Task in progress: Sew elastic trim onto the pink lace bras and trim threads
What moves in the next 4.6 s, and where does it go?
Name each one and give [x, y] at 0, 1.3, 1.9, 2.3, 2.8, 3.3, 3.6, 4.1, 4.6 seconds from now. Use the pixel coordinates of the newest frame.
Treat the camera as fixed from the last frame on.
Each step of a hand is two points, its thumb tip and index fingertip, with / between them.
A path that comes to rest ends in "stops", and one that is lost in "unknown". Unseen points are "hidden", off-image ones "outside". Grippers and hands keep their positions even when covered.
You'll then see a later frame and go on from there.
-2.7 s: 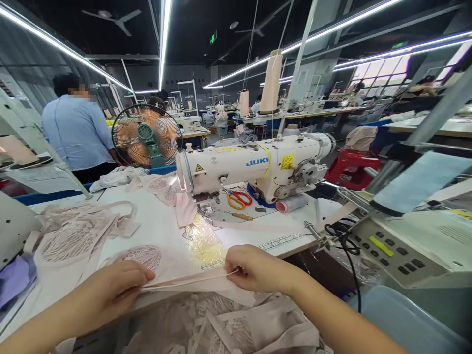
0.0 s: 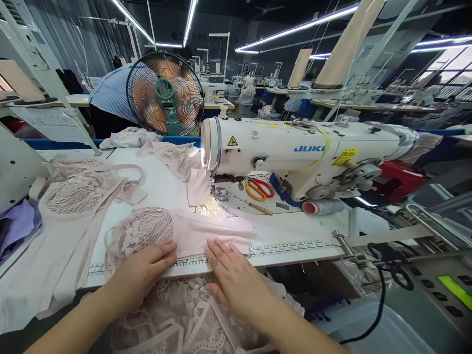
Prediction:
pale pink lace bra: [181, 234] [179, 232] [178, 237] [177, 233] [169, 236] [175, 287] [178, 275] [178, 265] [178, 260]
left hand: [162, 266]/[179, 257] [162, 264]/[177, 256] [158, 256]/[163, 256] [156, 252]/[161, 253] [145, 241]/[145, 251] [161, 257]/[160, 254] [167, 243]/[165, 243] [163, 236]/[165, 241] unknown
right hand: [214, 278]/[206, 249] [247, 252]/[247, 252] [242, 248]/[239, 249] [190, 260]/[184, 244] [222, 248]/[214, 256] [237, 250]/[242, 261] [241, 238]/[238, 242] [244, 232]/[244, 234] [250, 233]/[249, 230]

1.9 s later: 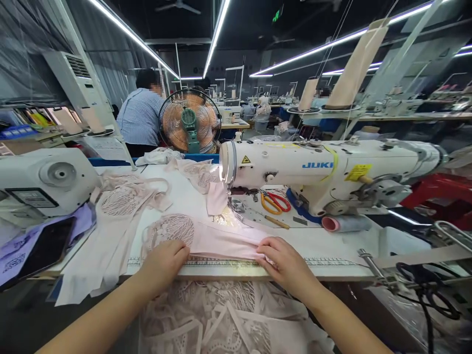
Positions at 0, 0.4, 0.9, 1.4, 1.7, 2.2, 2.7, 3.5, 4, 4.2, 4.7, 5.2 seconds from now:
pale pink lace bra: [201, 239] [200, 235] [195, 234] [198, 279] [200, 273] [200, 263] [200, 258] [197, 305] [190, 312] [189, 315] [186, 314] [178, 297]
left hand: [184, 254]/[187, 255] [183, 249]/[186, 252] [178, 235]/[177, 244] [188, 252]/[186, 251] [190, 244]/[189, 244] [188, 237]/[189, 242] unknown
right hand: [259, 255]/[255, 255] [211, 260]/[206, 245] [239, 250]/[232, 256] [253, 254]/[258, 265] [257, 246]/[255, 250] [261, 241]/[260, 242] [266, 241]/[265, 238] [206, 292]/[206, 285] [218, 296]/[209, 294] [218, 299]/[206, 297] [217, 301]/[208, 303] [219, 283]/[219, 287]

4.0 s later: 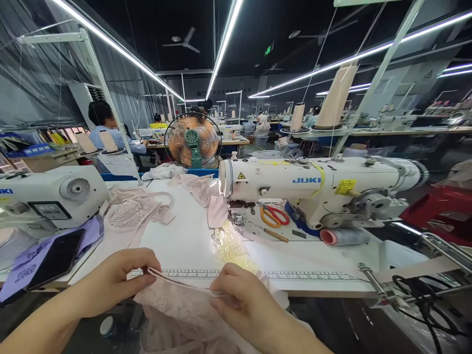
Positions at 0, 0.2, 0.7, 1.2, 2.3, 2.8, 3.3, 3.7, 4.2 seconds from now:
pale pink lace bra: [190, 317] [189, 319] [186, 317] [179, 301] [212, 259] [213, 252] [208, 240] [210, 238] [215, 262]
left hand: [153, 277]/[157, 284] [154, 279]/[152, 289] [157, 279]/[153, 289] [168, 263]/[166, 272] [151, 299]/[158, 303] [164, 289]/[168, 278] [162, 272]/[169, 272] [166, 266]/[171, 257] [153, 310]/[155, 316]
right hand: [216, 303]/[208, 300] [216, 305]/[205, 304] [215, 307]/[207, 309] [218, 290]/[218, 295] [215, 281]/[207, 283] [211, 276]/[208, 281] [202, 257]/[199, 260] [202, 257]/[200, 261] [212, 280]/[221, 288]

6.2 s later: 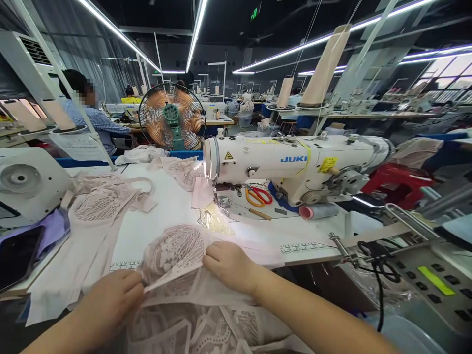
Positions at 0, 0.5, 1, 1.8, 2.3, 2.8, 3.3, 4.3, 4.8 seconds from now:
pale pink lace bra: [204, 256] [205, 255] [209, 254] [214, 252] [219, 261] [222, 264] [223, 259] [222, 266] [209, 331]
left hand: [139, 289]/[134, 306] [181, 300]/[189, 293] [186, 292]/[197, 287] [192, 281]/[199, 284] [193, 290]/[197, 297] [199, 291]/[195, 302] [203, 286]/[199, 296] [209, 298]/[219, 283] [203, 314]/[202, 316]
right hand: [207, 262]/[212, 272] [205, 275]/[205, 281] [207, 289]/[206, 289] [223, 281]/[222, 292] [229, 300]/[226, 309] [233, 302]/[230, 313] [229, 289]/[228, 298] [238, 285]/[235, 295] [224, 302]/[233, 300]

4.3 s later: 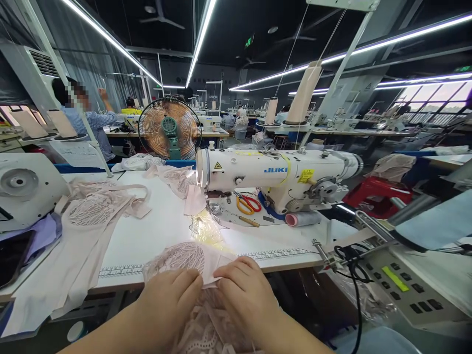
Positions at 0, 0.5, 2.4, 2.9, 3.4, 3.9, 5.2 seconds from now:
pale pink lace bra: [208, 265] [191, 317] [222, 300] [268, 306] [181, 290] [184, 228] [186, 228]
left hand: [194, 293]/[204, 281] [186, 302]/[185, 306] unknown
right hand: [221, 282]/[218, 293] [205, 292]/[214, 292] [281, 290]/[290, 299] [286, 298]/[282, 296] [255, 262]/[256, 270] [239, 237]/[230, 238] [211, 244]/[212, 235]

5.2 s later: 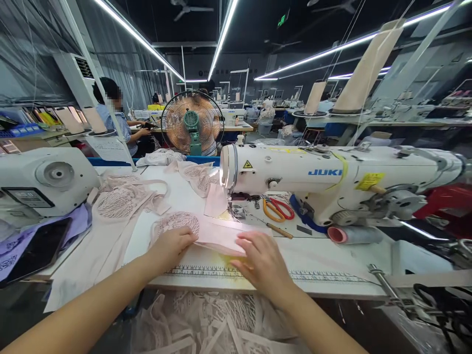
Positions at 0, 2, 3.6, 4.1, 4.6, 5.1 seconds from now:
pale pink lace bra: [205, 232] [204, 235] [259, 351] outside [180, 225] [203, 237]
left hand: [190, 240]/[199, 241] [181, 258]/[199, 256] unknown
right hand: [234, 255]/[235, 244] [269, 267]/[265, 269] [325, 351]/outside [325, 350]/[326, 342] [267, 231]/[258, 232] [259, 264]/[255, 258]

